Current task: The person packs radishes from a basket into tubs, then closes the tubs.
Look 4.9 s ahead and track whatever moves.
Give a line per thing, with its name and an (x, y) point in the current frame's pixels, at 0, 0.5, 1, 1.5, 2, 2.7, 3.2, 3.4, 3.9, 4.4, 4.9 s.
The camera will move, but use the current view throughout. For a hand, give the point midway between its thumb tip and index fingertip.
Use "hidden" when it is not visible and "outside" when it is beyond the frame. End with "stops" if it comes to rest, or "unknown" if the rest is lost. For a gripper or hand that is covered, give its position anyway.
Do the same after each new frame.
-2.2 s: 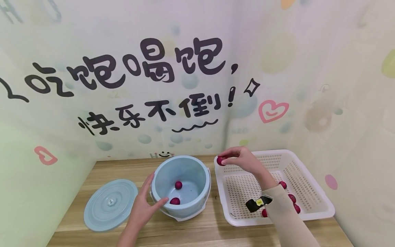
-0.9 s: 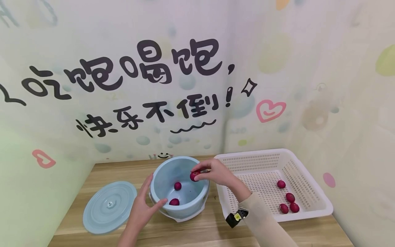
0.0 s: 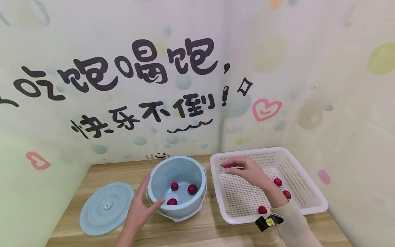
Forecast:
red radish: (262, 210) (262, 210) (262, 210) (262, 210) (260, 209) (256, 201) (252, 190) (250, 186) (239, 176) (217, 172) (199, 178)
right hand: (222, 169) (246, 181) (254, 198) (258, 209) (258, 208) (255, 200) (252, 189) (249, 186) (239, 176) (216, 171) (198, 177)

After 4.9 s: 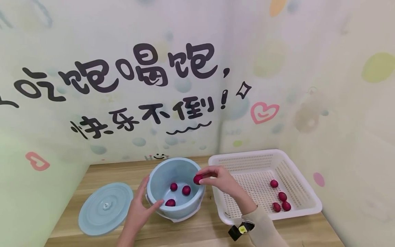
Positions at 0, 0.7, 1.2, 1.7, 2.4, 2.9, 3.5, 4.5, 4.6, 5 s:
red radish: (198, 179) (186, 195) hidden hidden hidden hidden hidden hidden hidden hidden
red radish: (282, 196) (282, 196) (282, 196) (282, 196) (282, 196) (282, 196) (280, 195) (276, 192) (276, 191) (274, 187)
right hand: (197, 178) (192, 179) (213, 170) (238, 169) (269, 179) (276, 181) (274, 193) (273, 192) (273, 191) (270, 187)

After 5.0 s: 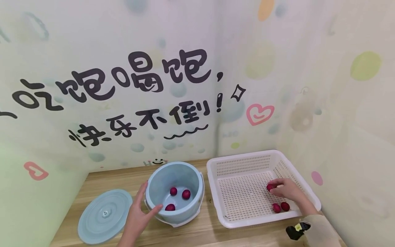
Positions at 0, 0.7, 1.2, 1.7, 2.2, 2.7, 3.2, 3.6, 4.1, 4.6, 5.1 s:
red radish: (271, 187) (257, 180) (245, 177) (228, 175) (214, 176) (200, 179) (174, 199) stops
red radish: (285, 206) (285, 206) (285, 206) (285, 206) (285, 206) (285, 206) (285, 206) (285, 206) (285, 206) (282, 203) (278, 195)
right hand: (269, 188) (255, 180) (243, 177) (228, 174) (215, 174) (202, 178) (205, 184) (251, 191) (272, 194) (280, 202) (276, 193)

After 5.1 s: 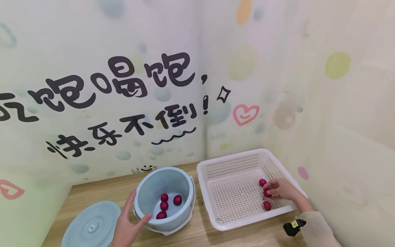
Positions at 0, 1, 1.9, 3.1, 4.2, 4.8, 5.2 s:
red radish: (267, 193) (255, 182) (228, 177) (182, 183) (155, 208) stops
right hand: (265, 191) (254, 180) (227, 175) (179, 181) (241, 186) (265, 201) (266, 201)

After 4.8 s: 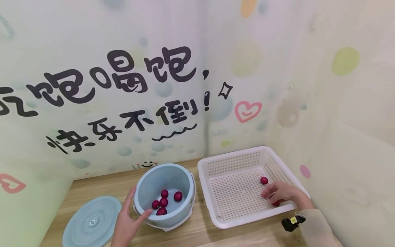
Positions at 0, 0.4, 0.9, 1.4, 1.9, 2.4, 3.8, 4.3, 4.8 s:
red radish: (275, 202) (268, 200) (263, 195) (253, 191) (229, 187) (200, 182) (160, 204) stops
right hand: (266, 199) (267, 200) (261, 194) (253, 190) (230, 186) (201, 180) (259, 167) (263, 174) (264, 184)

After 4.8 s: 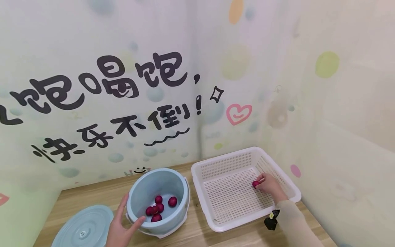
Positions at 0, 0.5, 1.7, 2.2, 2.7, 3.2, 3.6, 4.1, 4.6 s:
red radish: (256, 184) (254, 185) (216, 174) (184, 182) (177, 193) (170, 204) (164, 214) stops
left hand: (136, 203) (136, 202) (132, 200) (113, 203) (95, 209) (79, 214) (70, 223) (61, 233) (57, 242)
right hand: (257, 185) (255, 185) (216, 174) (183, 181) (171, 185) (129, 198) (96, 221) (104, 226) (104, 228)

